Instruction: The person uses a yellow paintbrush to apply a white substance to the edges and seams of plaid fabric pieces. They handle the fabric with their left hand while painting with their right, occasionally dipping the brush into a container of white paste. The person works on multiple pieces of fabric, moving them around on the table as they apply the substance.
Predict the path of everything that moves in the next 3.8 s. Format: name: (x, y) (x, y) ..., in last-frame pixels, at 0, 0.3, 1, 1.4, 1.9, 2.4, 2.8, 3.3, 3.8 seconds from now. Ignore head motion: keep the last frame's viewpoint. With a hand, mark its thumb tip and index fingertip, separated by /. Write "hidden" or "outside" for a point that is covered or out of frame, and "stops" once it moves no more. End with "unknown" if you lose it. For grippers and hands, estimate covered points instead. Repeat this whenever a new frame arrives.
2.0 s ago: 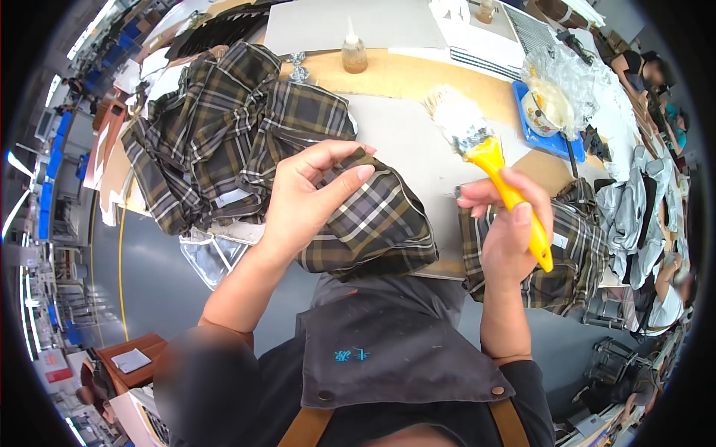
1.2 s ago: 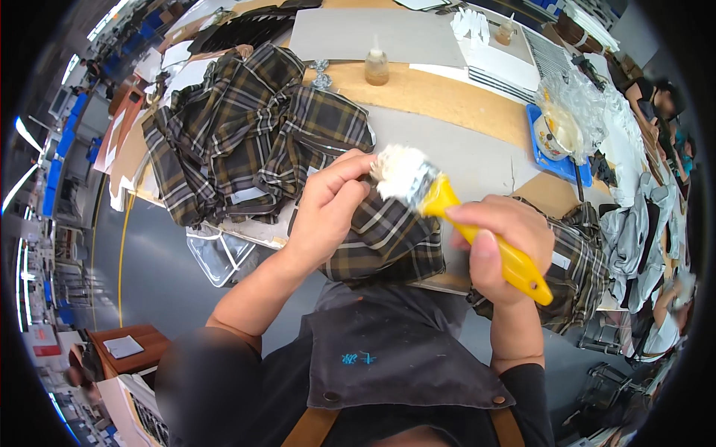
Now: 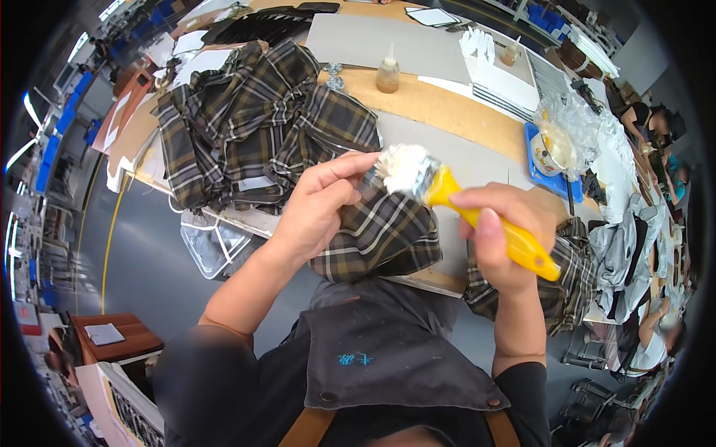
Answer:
yellow paintbrush: (453, 193) (423, 148) (463, 153) (441, 166) (476, 213) (474, 200) (477, 194) (476, 196) (469, 202)
plaid fabric piece: (378, 232) (336, 254) (384, 248) (386, 237) (400, 236) (402, 229) (403, 232) (401, 230) (397, 233)
left hand: (354, 195)/(380, 156) (321, 223)/(335, 157) (397, 200)/(389, 183) (373, 207)/(362, 202) (396, 204)/(397, 185) (396, 197)/(396, 182) (388, 200)/(393, 183) (386, 197)/(389, 181) (385, 200)/(388, 177)
right hand: (482, 207)/(469, 201) (369, 216)/(399, 183) (425, 200)/(461, 176) (411, 222)/(443, 196) (509, 225)/(486, 214) (494, 204)/(478, 202) (494, 193)/(478, 193) (486, 193)/(476, 193) (469, 208)/(469, 200)

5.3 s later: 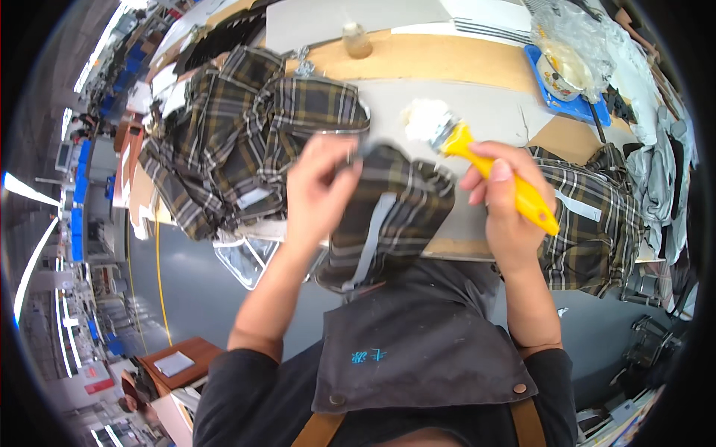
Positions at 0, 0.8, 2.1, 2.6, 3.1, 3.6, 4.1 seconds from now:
yellow paintbrush: (472, 152) (382, 193) (424, 133) (453, 175) (446, 171) (435, 172) (451, 170)
plaid fabric piece: (384, 218) (388, 180) (375, 221) (383, 220) stops
left hand: (355, 170)/(353, 144) (324, 242)/(321, 233) (390, 178)/(387, 160) (387, 173)/(381, 151) (383, 174)/(378, 148) (375, 174)/(371, 147) (367, 182)/(364, 154)
right hand: (493, 161)/(474, 150) (371, 249)/(377, 229) (405, 175)/(425, 161) (483, 187)/(462, 182) (461, 180)/(453, 175) (448, 185)/(442, 178) (463, 176)/(455, 176)

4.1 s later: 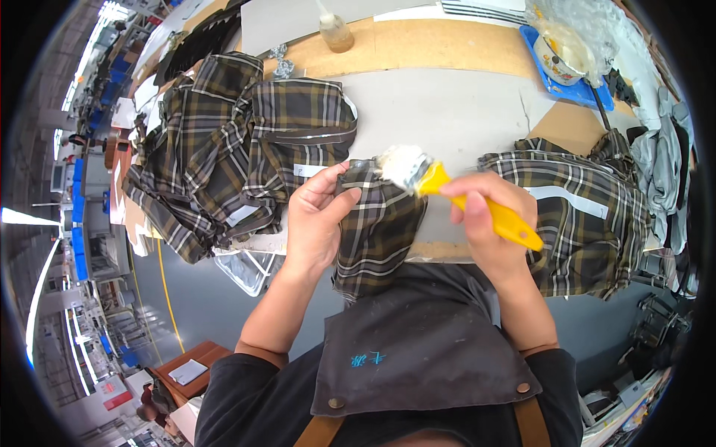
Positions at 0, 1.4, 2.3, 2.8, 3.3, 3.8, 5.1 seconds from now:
yellow paintbrush: (447, 187) (411, 159) (457, 157) (514, 203) (511, 167) (515, 158) (471, 179)
plaid fabric piece: (377, 231) (368, 227) (380, 233) (394, 232) stops
left hand: (357, 195)/(350, 164) (351, 214)/(335, 163) (362, 200)/(361, 191) (409, 189)/(415, 155) (404, 186)/(417, 153) (405, 182)/(418, 154) (388, 209)/(407, 149)
right hand: (462, 195)/(452, 192) (393, 221)/(402, 192) (410, 220)/(452, 193) (554, 229)/(529, 216) (535, 162)/(523, 168) (529, 162)/(521, 164) (482, 198)/(479, 197)

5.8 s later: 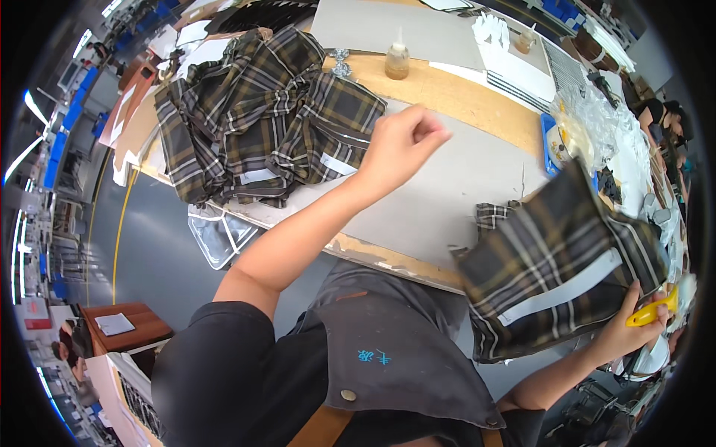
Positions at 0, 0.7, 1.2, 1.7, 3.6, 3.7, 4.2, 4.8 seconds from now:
yellow paintbrush: (667, 304) (638, 302) (439, 219) (441, 193) (461, 166) (478, 174) (468, 202) (452, 195)
plaid fabric piece: (554, 268) (543, 234) stops
plaid fabric piece: (339, 123) (347, 126) (377, 217) (355, 240) (406, 221) stops
left hand: (442, 134)/(433, 136) (357, 155)/(353, 145) (323, 239)/(317, 228) (297, 213)/(301, 184) (390, 182)/(389, 170) (392, 178)/(389, 164) (392, 179)/(396, 158) (390, 174)/(397, 154)
right hand: (640, 285)/(655, 298) (615, 284)/(623, 299) (402, 262)/(433, 244) (405, 226)/(436, 214) (446, 196)/(461, 189) (467, 196)/(474, 183) (471, 214)/(467, 202) (455, 211)/(454, 198)

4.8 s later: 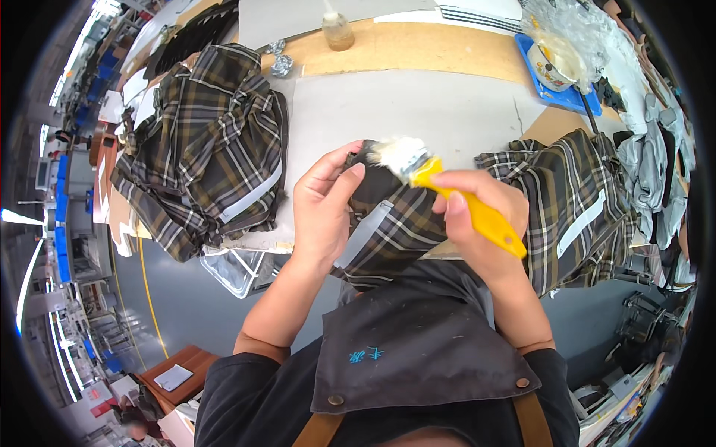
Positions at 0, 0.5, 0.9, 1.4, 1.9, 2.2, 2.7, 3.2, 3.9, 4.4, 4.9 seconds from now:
yellow paintbrush: (436, 180) (444, 175) (425, 183) (450, 176) (452, 183) (449, 154) (318, 193) (398, 256) (402, 179) (265, 195) (428, 149)
plaid fabric piece: (389, 221) (388, 218) (387, 224) (386, 217) (386, 224) (369, 231) (272, 273) (320, 258) (317, 247) (252, 314) (353, 252)
left hand: (360, 169)/(362, 143) (352, 168)/(359, 145) (346, 168)/(358, 144) (339, 169)/(349, 146) (340, 177)/(350, 151) (312, 192)/(322, 158) (238, 283)/(185, 203) (257, 233)/(240, 193) (272, 229)/(261, 192) (258, 313)/(161, 289) (362, 204)/(348, 189)
right hand: (445, 198)/(440, 183) (449, 196)/(443, 183) (439, 195)/(430, 182) (453, 193)/(448, 183) (464, 195)/(455, 188) (444, 201)/(447, 177) (282, 296)/(318, 265) (450, 281)/(409, 263) (422, 217)/(403, 199) (270, 286)/(287, 269) (395, 200)/(428, 171)

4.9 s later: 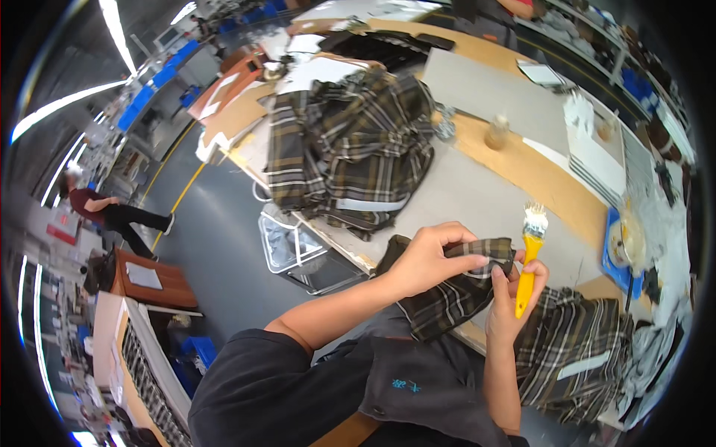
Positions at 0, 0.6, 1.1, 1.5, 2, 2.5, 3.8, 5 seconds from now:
yellow paintbrush: (531, 253) (533, 253) (546, 252) (558, 268) (562, 282) (548, 275) (557, 259) (534, 269)
plaid fabric piece: (447, 291) (462, 287) (460, 283) (460, 282) (460, 282) (472, 282) (474, 282) (467, 287)
left hand: (481, 262)/(475, 247) (490, 257)/(496, 243) (499, 246)/(504, 238) (501, 248)/(503, 239) (496, 247)/(499, 237) (487, 250)/(500, 239) (482, 259)/(500, 241) (476, 260)/(495, 239)
right hand: (493, 274)/(524, 266) (503, 274)/(524, 270) (519, 273)/(535, 270) (569, 280)/(565, 260) (570, 292)/(570, 278) (550, 277)/(551, 273) (554, 255)/(553, 256) (535, 269)/(539, 269)

